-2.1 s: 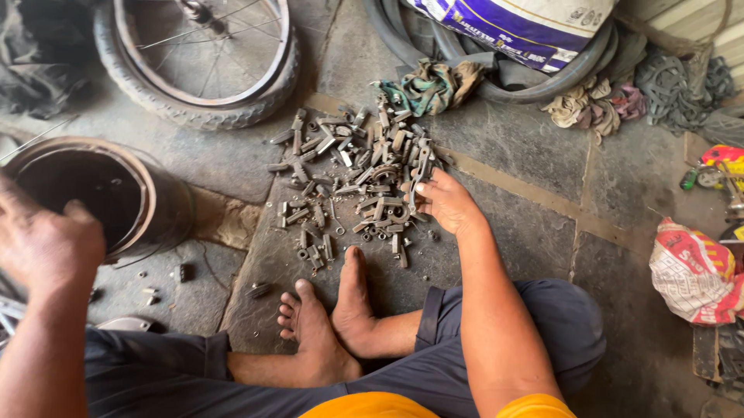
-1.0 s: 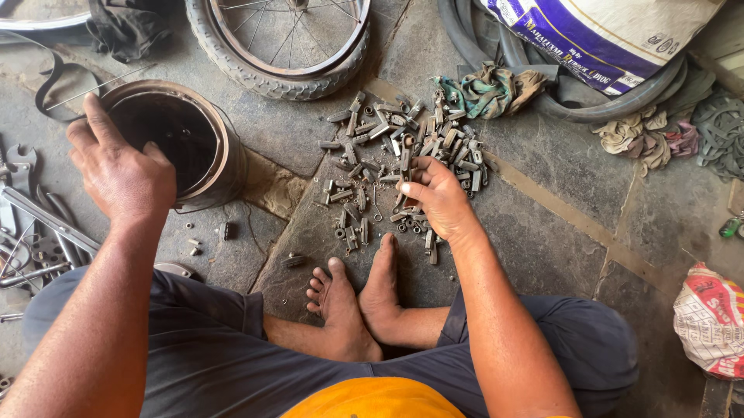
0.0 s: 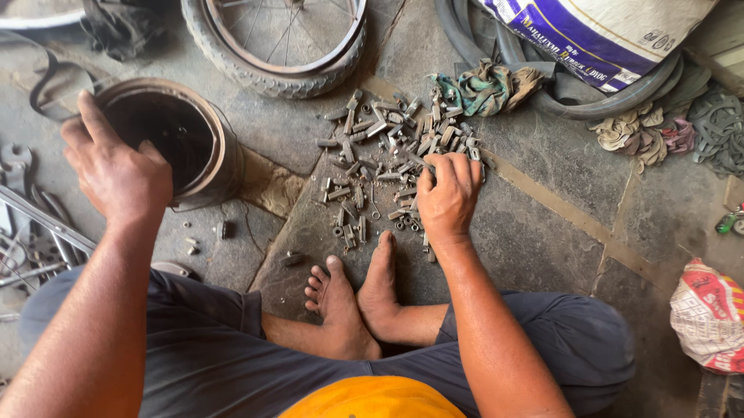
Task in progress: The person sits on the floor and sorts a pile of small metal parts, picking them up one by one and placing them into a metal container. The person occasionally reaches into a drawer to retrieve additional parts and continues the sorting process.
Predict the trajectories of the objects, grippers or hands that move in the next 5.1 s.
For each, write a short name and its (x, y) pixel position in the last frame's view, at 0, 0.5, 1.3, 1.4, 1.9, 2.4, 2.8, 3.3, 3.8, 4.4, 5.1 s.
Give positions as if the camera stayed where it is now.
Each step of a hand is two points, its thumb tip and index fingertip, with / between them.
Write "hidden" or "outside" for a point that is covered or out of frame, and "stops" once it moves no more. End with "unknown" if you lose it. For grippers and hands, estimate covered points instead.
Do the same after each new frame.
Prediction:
curved flat metal bracket: (420, 161) (415, 160) (483, 163) (515, 166) (530, 189) (540, 203) (511, 203) (470, 211) (519, 228) (494, 235) (494, 235)
left hand: (144, 153)/(76, 99) (144, 163)/(77, 116) (135, 161)/(68, 119) (135, 165)/(67, 124) unknown
right hand: (431, 167)/(431, 159) (434, 160)/(435, 151) (490, 170)/(494, 166) (513, 173)/(517, 167) (603, 259)/(597, 252) (546, 218)/(533, 213) (520, 202)/(523, 208) (497, 223)/(494, 215) (532, 229)/(524, 222) (502, 241)/(503, 240) (502, 214)/(505, 215)

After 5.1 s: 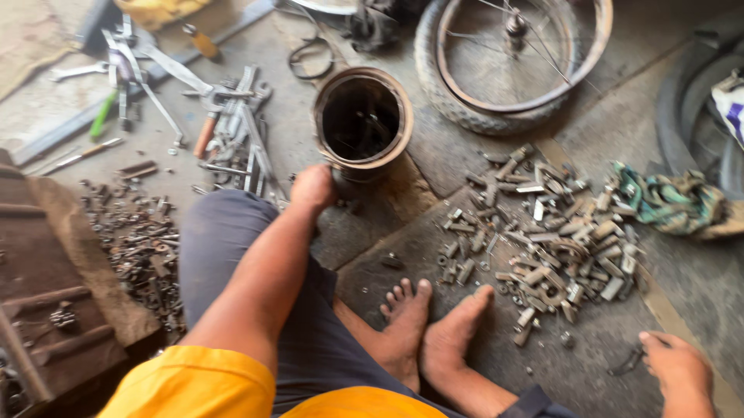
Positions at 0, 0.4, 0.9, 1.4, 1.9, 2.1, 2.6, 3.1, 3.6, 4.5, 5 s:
left hand: (329, 187)/(329, 178) (333, 197)/(329, 190) (339, 192)/(341, 189) (338, 184)/(340, 184) (340, 203)/(341, 200) (316, 197)/(311, 191) (355, 176)/(360, 172) (327, 168)/(327, 167) (322, 176)/(321, 179) (346, 190)/(338, 189) (398, 188)/(392, 185)
right hand: (641, 329)/(643, 332) (636, 312)/(644, 317) (632, 309)/(643, 307) (603, 282)/(618, 273) (433, 242)/(435, 233) (458, 256)/(460, 245) (495, 252)/(496, 245) (503, 249)/(504, 241) (518, 242)/(523, 232) (577, 210)/(595, 203) (434, 137)/(440, 137)

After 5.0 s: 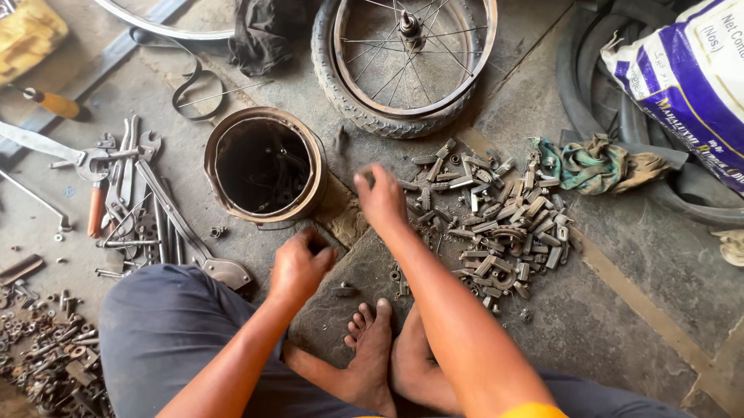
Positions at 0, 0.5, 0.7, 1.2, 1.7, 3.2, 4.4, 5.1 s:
short dark metal cylinder: hidden hidden hidden hidden hidden (503, 177) (494, 165) (291, 198)
left hand: (333, 252)/(325, 248) (331, 228)/(341, 216) (288, 172)/(296, 158) (286, 151)/(289, 148) (282, 164)/(284, 164) (281, 168)/(280, 173) (285, 173)/(283, 177) (244, 166)/(239, 163)
right hand: (357, 184)/(362, 180) (371, 172)/(367, 171) (360, 144)/(358, 149) (381, 141)/(383, 136) (443, 229)/(447, 201) (508, 177)/(508, 168) (502, 164)/(491, 159) (299, 202)/(287, 186)

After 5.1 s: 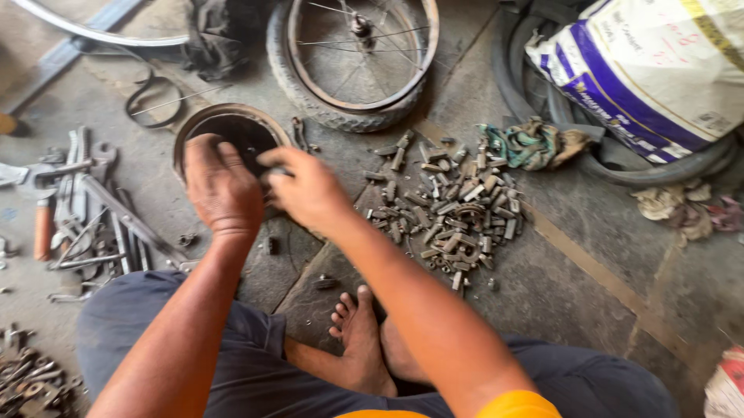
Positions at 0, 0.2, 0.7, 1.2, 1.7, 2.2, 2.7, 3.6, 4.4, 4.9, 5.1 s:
short dark metal cylinder: (272, 175) (265, 168) (248, 151) (140, 148) outside hidden hidden hidden hidden hidden hidden
left hand: (224, 142)/(217, 140) (229, 137)/(219, 138) (269, 149)/(247, 137) (154, 152)/(132, 153) outside outside (306, 244)/(313, 234) (248, 220)/(245, 219) (227, 187)/(223, 185) (314, 146)/(278, 114) (317, 144)/(280, 111)
right hand: (280, 178)/(268, 163) (247, 137)/(236, 126) (258, 134)/(253, 112) (258, 145)/(254, 129) (271, 228)/(273, 214) (296, 227)/(290, 216) (457, 242)/(457, 230) (440, 255)/(438, 244) (432, 259)/(429, 247) (449, 249)/(451, 229) (430, 271)/(435, 227)

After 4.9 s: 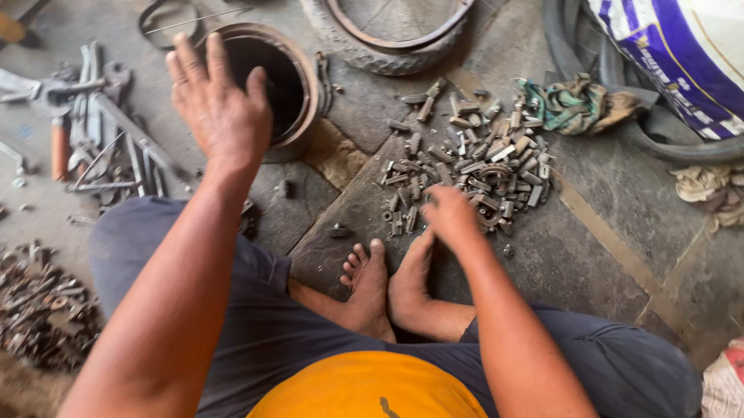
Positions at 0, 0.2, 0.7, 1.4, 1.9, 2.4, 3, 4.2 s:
small metal bolt: hidden hidden hidden (374, 209) (366, 198) (372, 160) hidden hidden
left hand: (256, 76)/(209, 33) (260, 75)/(212, 29) (262, 80)/(219, 31) (262, 85)/(219, 33) (252, 81)/(213, 34) (248, 84)/(211, 36) (233, 85)/(211, 40) (225, 89)/(198, 42)
right hand: (423, 209)/(428, 188) (402, 232)/(411, 185) (390, 220)/(387, 207) (372, 212)/(373, 199) (358, 199)/(359, 193) (380, 162)/(371, 155) (313, 124)/(314, 121) (401, 216)/(410, 200)

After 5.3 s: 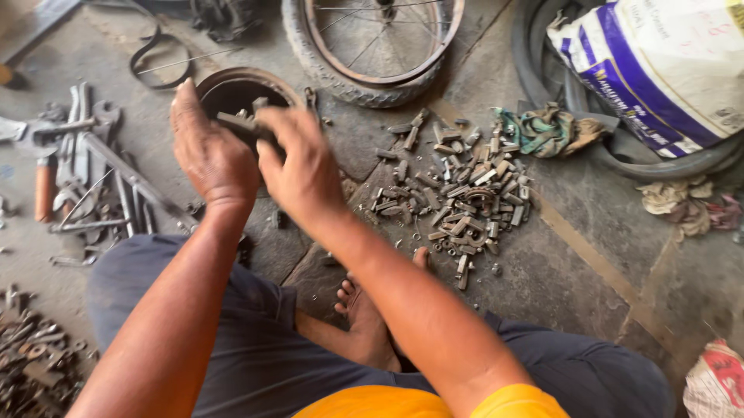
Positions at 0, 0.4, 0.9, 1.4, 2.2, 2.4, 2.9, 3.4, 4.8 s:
rectangular metal brake block: hidden hidden (403, 207) (410, 195) (415, 201) (412, 187) (360, 136) hidden hidden
left hand: (214, 126)/(190, 80) (218, 131)/(201, 81) (222, 124)/(213, 89) (224, 126)/(220, 94) (229, 128)/(231, 101) (224, 126)/(221, 95) (221, 128)/(213, 94) (223, 128)/(217, 97) (208, 124)/(192, 80)
right hand: (271, 148)/(271, 123) (416, 204)/(420, 192) (406, 214)/(410, 201) (419, 195)/(420, 198) (416, 209)/(427, 203) (413, 190)/(421, 184) (369, 127)/(365, 130) (371, 222)/(372, 206) (316, 227)/(317, 191)

